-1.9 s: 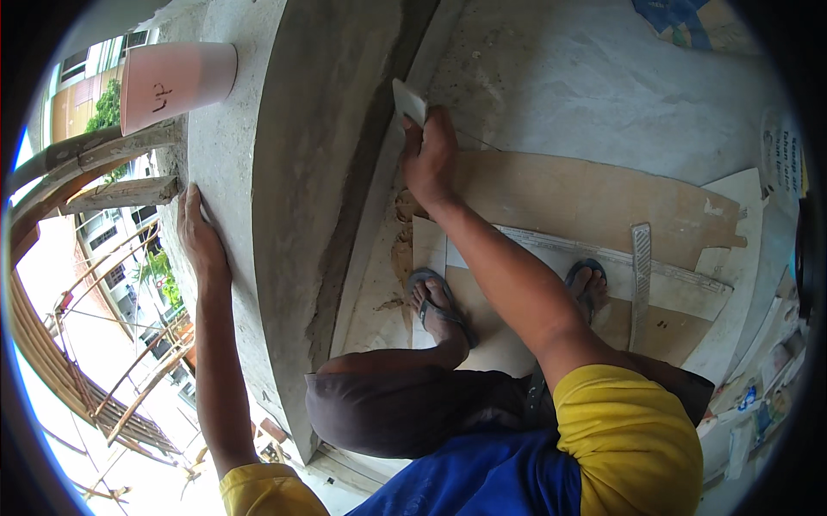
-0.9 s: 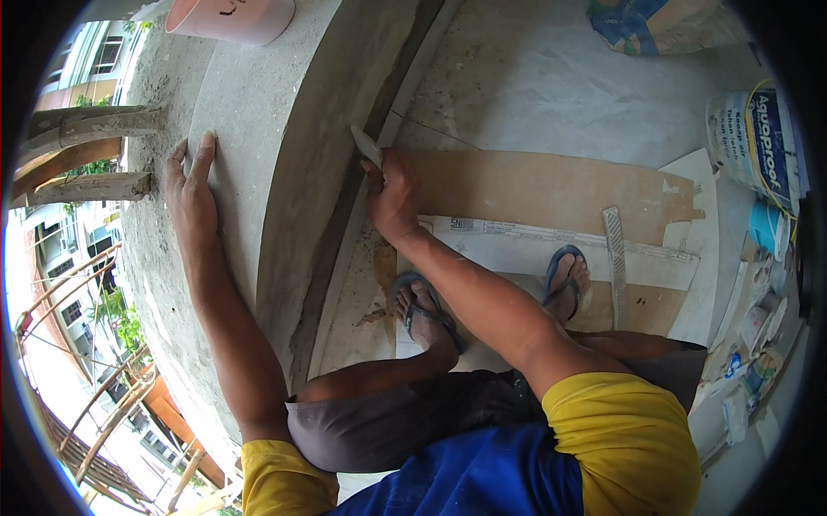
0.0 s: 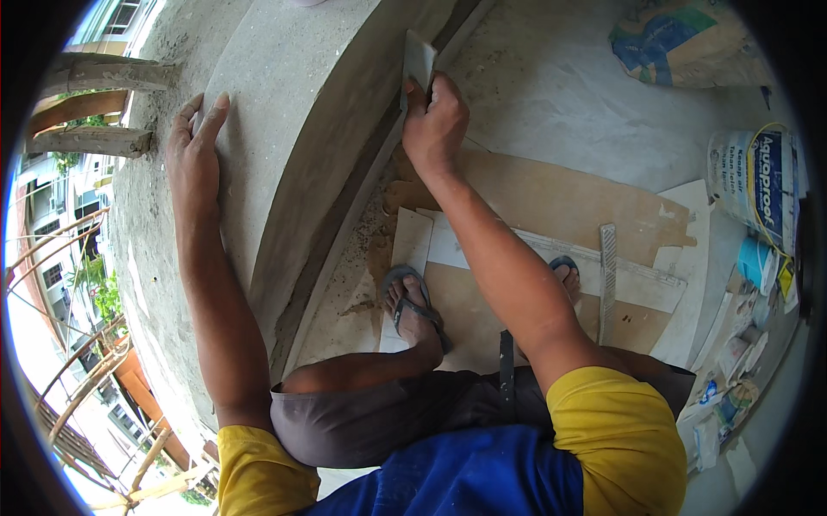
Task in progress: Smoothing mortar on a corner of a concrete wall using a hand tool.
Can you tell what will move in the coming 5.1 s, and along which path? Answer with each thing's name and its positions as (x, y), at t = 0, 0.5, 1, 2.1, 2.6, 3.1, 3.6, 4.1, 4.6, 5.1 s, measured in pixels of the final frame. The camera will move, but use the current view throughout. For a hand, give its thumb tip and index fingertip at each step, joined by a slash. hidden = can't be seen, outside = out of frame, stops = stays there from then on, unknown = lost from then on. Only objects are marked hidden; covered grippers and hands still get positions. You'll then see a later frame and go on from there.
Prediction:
flat rectangular gray smoothing trowel: (416, 74) (403, 85) (434, 100) (396, 130) (375, 157) (399, 122) (394, 124) (440, 67) (438, 74) (432, 81)
right hand: (411, 89)/(423, 92) (402, 105)/(409, 100) (429, 97)/(434, 104) (391, 132)/(392, 137) (377, 143)/(383, 143) (397, 118)/(399, 120) (394, 119)/(397, 122) (439, 63)/(444, 69) (428, 75)/(435, 83) (430, 74)/(436, 84)

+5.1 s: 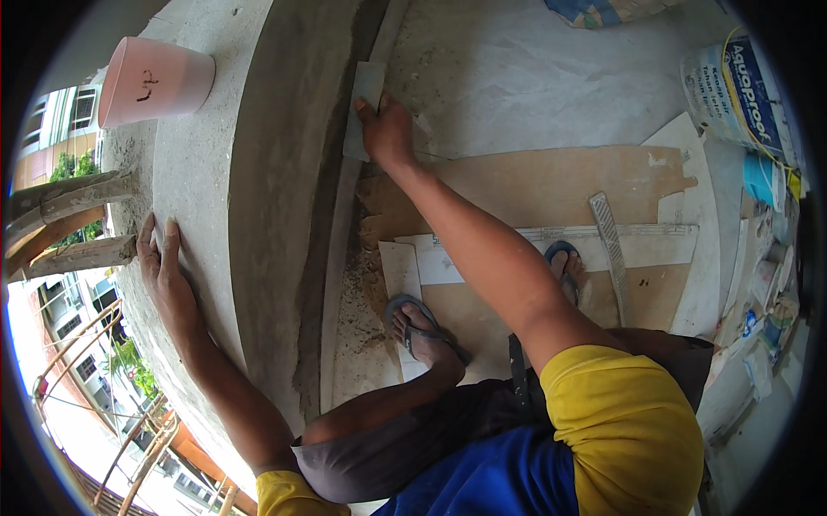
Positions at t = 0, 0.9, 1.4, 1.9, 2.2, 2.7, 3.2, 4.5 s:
flat rectangular gray smoothing trowel: (363, 111) (351, 89) (363, 84) outside outside outside outside (377, 5)
right hand: (358, 106)/(369, 112) (350, 82)/(363, 84) (360, 69)/(375, 69) outside outside outside outside outside

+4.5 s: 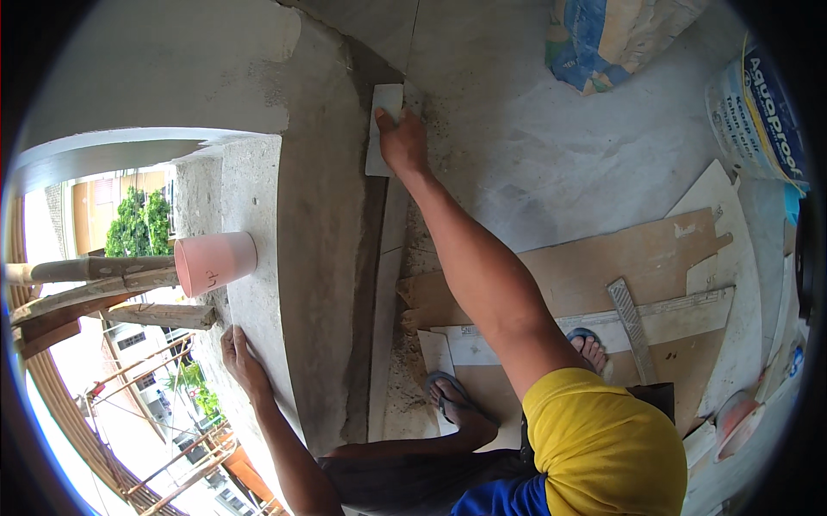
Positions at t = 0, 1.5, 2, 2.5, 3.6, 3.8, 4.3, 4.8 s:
flat rectangular gray smoothing trowel: (384, 129) (391, 74) (421, 105) (416, 109) (397, 103) (390, 143) (386, 160) (386, 158)
right hand: (376, 106)/(388, 114) (389, 88)/(399, 91) (416, 94)/(426, 94) (410, 103)/(420, 103) (397, 117)/(404, 116) (394, 146)/(399, 142) (393, 166)/(395, 157) (396, 163)/(399, 156)

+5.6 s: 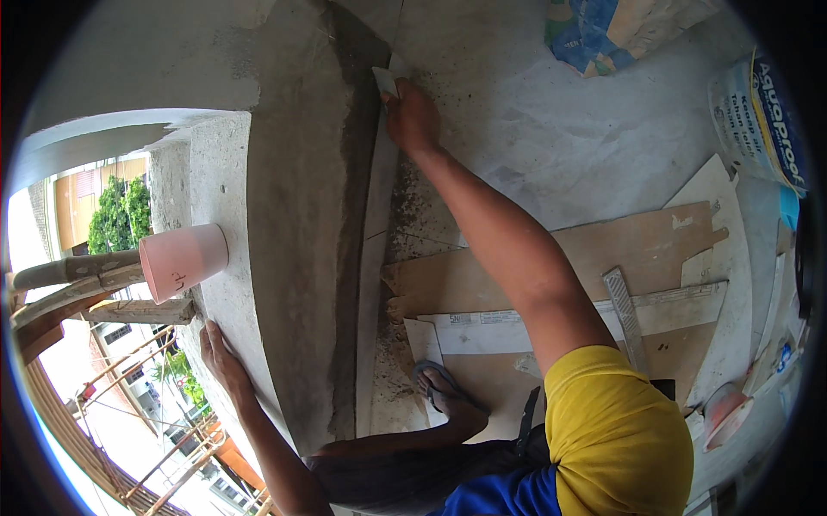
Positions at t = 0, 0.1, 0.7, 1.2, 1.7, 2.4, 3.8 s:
flat rectangular gray smoothing trowel: (386, 86) (370, 117) (369, 134) (367, 111) (383, 90) (371, 132) (361, 169)
right hand: (388, 104)/(395, 98) (378, 125)/(385, 120) (379, 135)/(384, 125) (380, 118)/(385, 111) (386, 108)/(389, 102) (381, 135)/(384, 129) (377, 164)/(374, 158)

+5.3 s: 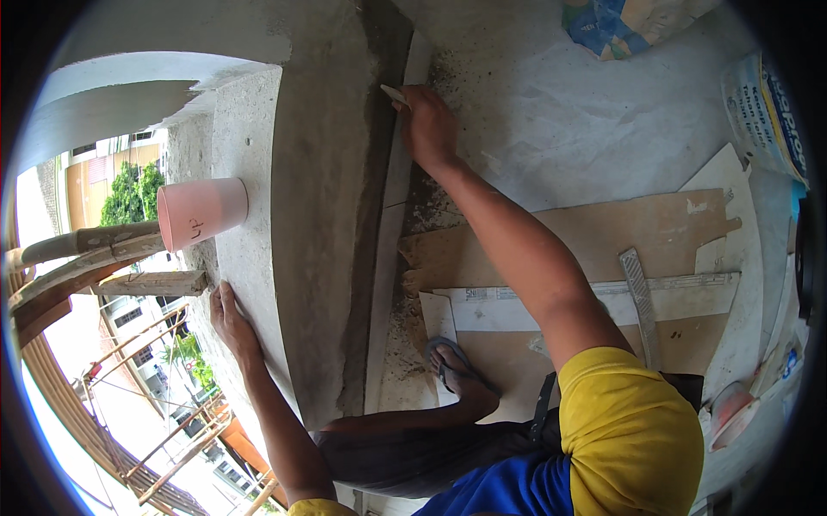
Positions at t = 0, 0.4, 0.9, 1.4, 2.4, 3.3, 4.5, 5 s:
flat rectangular gray smoothing trowel: (397, 97) (393, 124) (396, 120) (390, 139) (390, 151) (392, 189) (393, 83) (393, 83)
right hand: (402, 111)/(398, 103) (400, 133)/(395, 123) (401, 129)/(397, 118) (401, 150)/(395, 137) (394, 173)/(390, 163) (386, 200)/(389, 189) (379, 48)/(399, 44) (377, 46)/(395, 42)

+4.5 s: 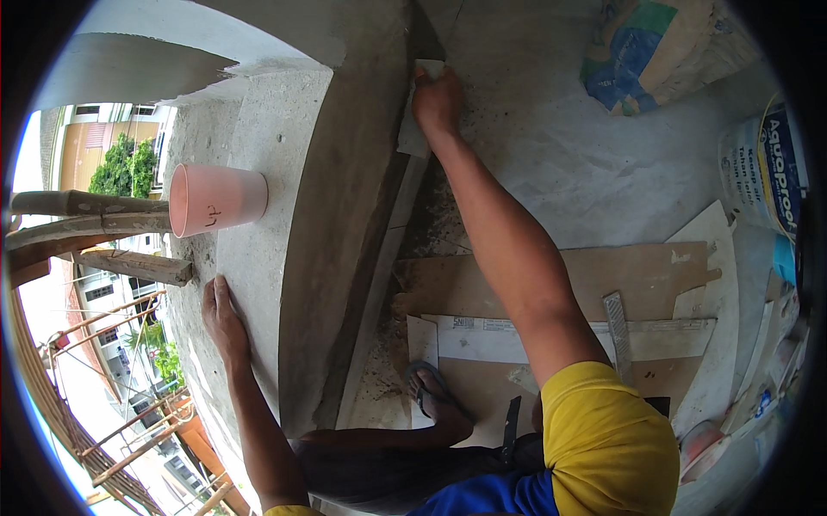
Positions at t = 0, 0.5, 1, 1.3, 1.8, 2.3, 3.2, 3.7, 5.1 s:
flat rectangular gray smoothing trowel: (420, 107) (420, 107) (400, 98) (403, 91) (409, 83) (415, 77) (440, 40) (427, 84) (422, 213)
right hand: (414, 71)/(432, 70) (413, 69)/(429, 68) (404, 56)/(417, 56) (403, 49)/(417, 52) (409, 39)/(420, 43) (406, 35)/(419, 37) (434, 48)/(441, 43) (427, 96)/(431, 86) (417, 210)/(423, 202)

